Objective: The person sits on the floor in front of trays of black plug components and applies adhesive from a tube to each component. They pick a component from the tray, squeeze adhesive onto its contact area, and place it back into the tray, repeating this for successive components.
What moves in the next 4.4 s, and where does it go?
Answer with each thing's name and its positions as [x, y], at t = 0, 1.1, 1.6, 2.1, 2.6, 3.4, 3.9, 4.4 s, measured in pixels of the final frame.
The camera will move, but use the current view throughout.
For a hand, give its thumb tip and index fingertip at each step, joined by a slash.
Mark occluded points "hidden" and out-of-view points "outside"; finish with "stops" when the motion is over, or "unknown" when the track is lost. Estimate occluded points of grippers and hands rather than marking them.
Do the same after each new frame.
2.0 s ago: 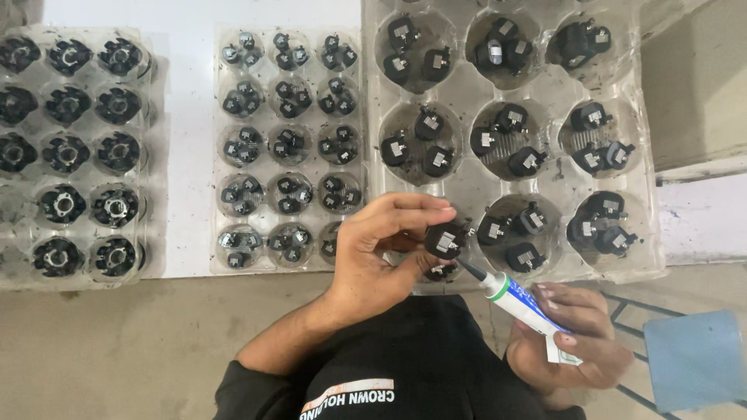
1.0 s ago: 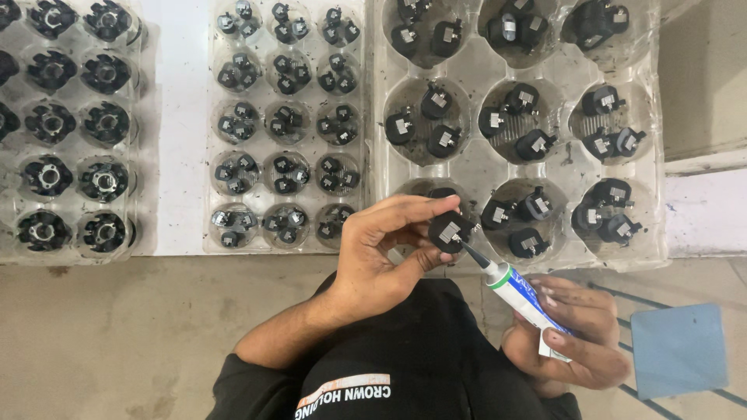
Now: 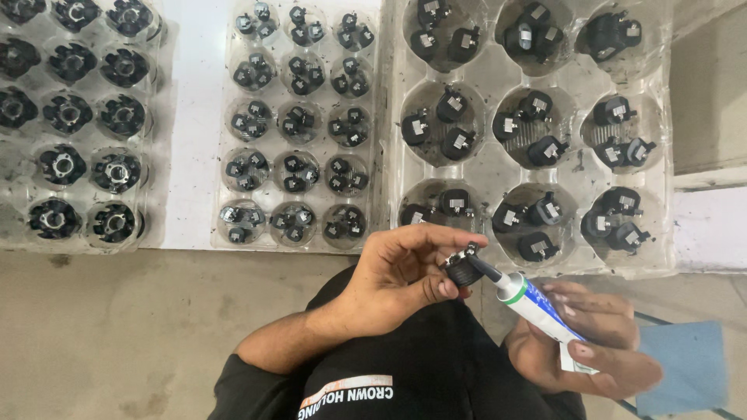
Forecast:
adhesive tube: [537, 310] [565, 305] [559, 309] [582, 301] [612, 287] [598, 294] [610, 296] [634, 289]
black plug component: [463, 267] outside hidden hidden hidden hidden hidden hidden
black plug component: [521, 39] [521, 39] [521, 39] [521, 39] [533, 42] [539, 248] [554, 244] [571, 237]
left hand: [454, 289]/[473, 242] [422, 30]/outside unknown
right hand: [557, 318]/[597, 334] [570, 315]/[621, 342] [564, 324]/[616, 346] [592, 311]/[635, 333] [621, 299]/[670, 317] [602, 297]/[659, 306] [616, 295]/[670, 308] [638, 296]/[687, 303]

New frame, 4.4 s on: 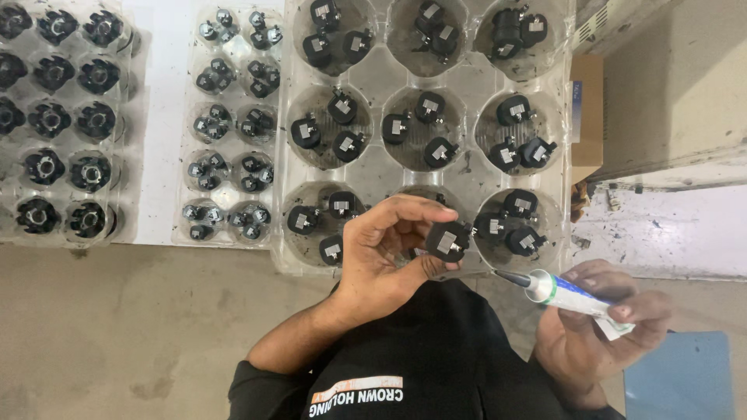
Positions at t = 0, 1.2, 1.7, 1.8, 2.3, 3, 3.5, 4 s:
adhesive tube: [566, 295] [525, 301] [525, 304] [547, 306] [539, 306] [611, 310] [581, 301] [562, 287]
black plug component: [447, 241] [450, 239] [457, 245] [460, 255] [462, 260] [446, 154] [430, 104] [414, 54]
left hand: [453, 260]/[448, 216] [450, 262]/[454, 209] [458, 270]/[463, 219] [458, 275]/[463, 228] [452, 279]/[465, 239] [439, 179]/[444, 130] [416, 63]/[383, 10] [431, 2]/outside
right hand: [567, 303]/[620, 312] [517, 341]/[555, 331] [520, 329]/[572, 330] [552, 313]/[599, 332] [548, 315]/[591, 331] [612, 305]/[665, 346] [586, 310]/[640, 334] [572, 299]/[619, 314]

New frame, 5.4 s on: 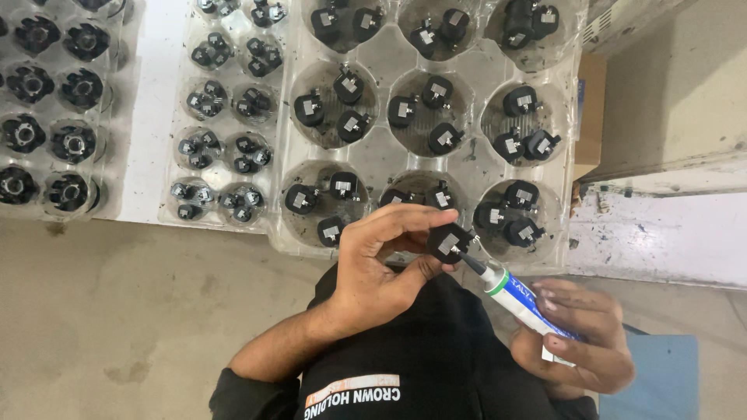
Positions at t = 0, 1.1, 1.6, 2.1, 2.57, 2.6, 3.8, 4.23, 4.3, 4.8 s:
adhesive tube: [517, 300] [541, 313] [526, 302] [549, 314] [565, 298] [563, 298] [559, 300] [563, 301] [551, 300] [516, 293]
black plug component: [448, 243] [456, 259] [452, 256] [445, 256] outside outside hidden outside stops
black plug component: [454, 23] [454, 23] [454, 23] [454, 23] [454, 23] [454, 23] hidden [459, 236] [442, 255] [434, 232]
left hand: [440, 260]/[452, 213] [451, 278]/[464, 229] [443, 272]/[461, 234] [436, 271]/[449, 224] [399, 7]/outside [398, 4]/outside [459, 15]/outside [461, 265]/[452, 201] [454, 275]/[447, 210] [437, 249]/[440, 204]
right hand: [511, 336]/[556, 331] [549, 333]/[597, 340] [534, 326]/[578, 328] [568, 328]/[610, 345] [572, 311]/[617, 334] [570, 313]/[615, 334] [567, 312]/[604, 333] [563, 293]/[613, 326] [550, 293]/[602, 323] [507, 295]/[555, 315]

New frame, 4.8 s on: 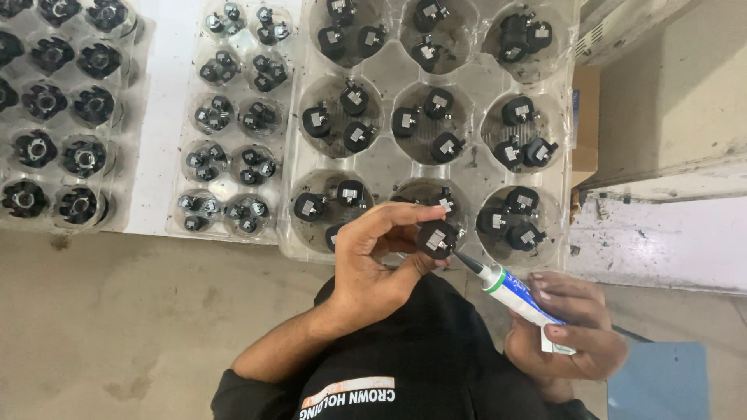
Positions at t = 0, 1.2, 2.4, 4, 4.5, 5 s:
adhesive tube: [518, 299] [512, 307] [529, 302] [596, 306] [530, 287] [509, 292]
black plug component: [437, 239] [439, 240] [453, 254] [459, 47] stops
black plug component: hidden hidden hidden outside [424, 224] [430, 231]
left hand: [440, 255]/[442, 211] [444, 265]/[449, 216] [444, 274]/[459, 231] [463, 25]/[471, 5] [429, 246]/[420, 195] [420, 249]/[433, 201]
right hand: [510, 301]/[558, 320] [501, 338]/[550, 332] [538, 313]/[587, 327] [602, 313]/[641, 343] [527, 277]/[579, 297] [505, 293]/[548, 311]

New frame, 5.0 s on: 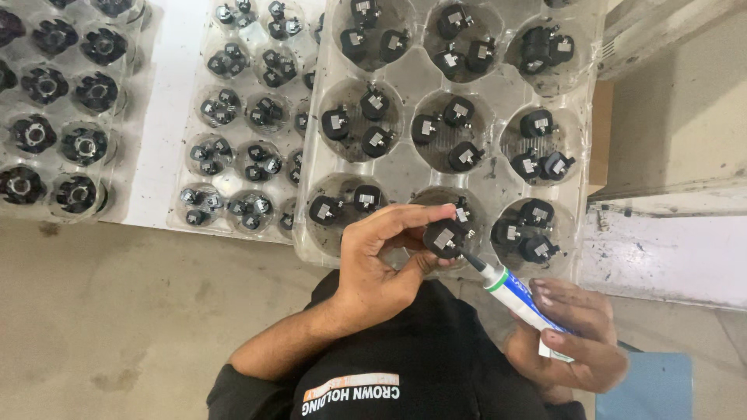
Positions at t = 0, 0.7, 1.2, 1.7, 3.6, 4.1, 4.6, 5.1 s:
adhesive tube: [518, 301] [518, 306] [521, 305] [532, 304] [567, 312] [553, 301] [546, 300] [483, 302]
black plug component: [444, 238] [447, 240] [450, 242] [465, 258] hidden hidden hidden hidden
left hand: [432, 255]/[449, 209] [442, 261]/[454, 214] [453, 265]/[457, 217] [454, 275]/[471, 237] unknown
right hand: [513, 302]/[557, 322] [503, 342]/[542, 335] [519, 322]/[566, 332] [530, 307]/[572, 329] [565, 313]/[600, 339] [548, 305]/[589, 328] [551, 308]/[586, 328] [484, 300]/[532, 320]

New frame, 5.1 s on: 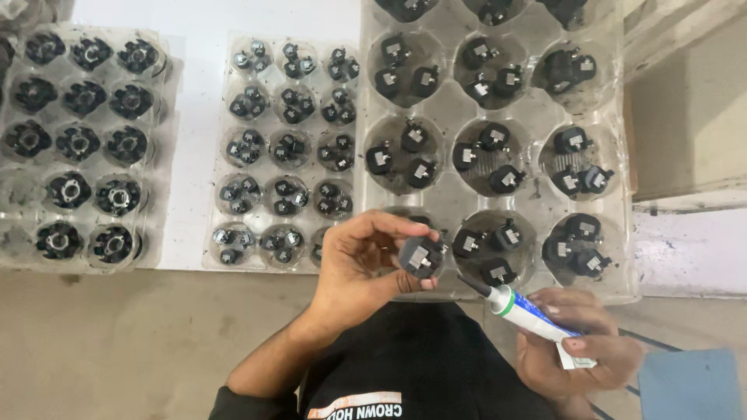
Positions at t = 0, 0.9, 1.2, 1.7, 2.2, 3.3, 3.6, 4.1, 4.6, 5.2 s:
adhesive tube: [529, 317] [480, 307] [481, 310] [501, 318] [488, 313] [577, 330] [613, 334] [631, 324] [640, 317] [570, 325]
black plug component: [420, 257] [404, 253] [401, 250] [408, 269] [413, 272] [436, 24] hidden hidden hidden hidden
left hand: [431, 276]/[426, 224] [405, 275]/[405, 227] [403, 272]/[401, 224] [408, 290]/[413, 244] [402, 293]/[419, 249] [441, 40]/[428, 16] [446, 12]/[437, 4] unknown
right hand: [530, 315]/[583, 332] [477, 326]/[509, 328] [474, 337]/[509, 333] [497, 318]/[542, 332] [482, 326]/[531, 333] [573, 332]/[628, 362] [611, 335]/[650, 367] [634, 328]/[670, 354] [643, 323]/[680, 348] [568, 323]/[631, 343]

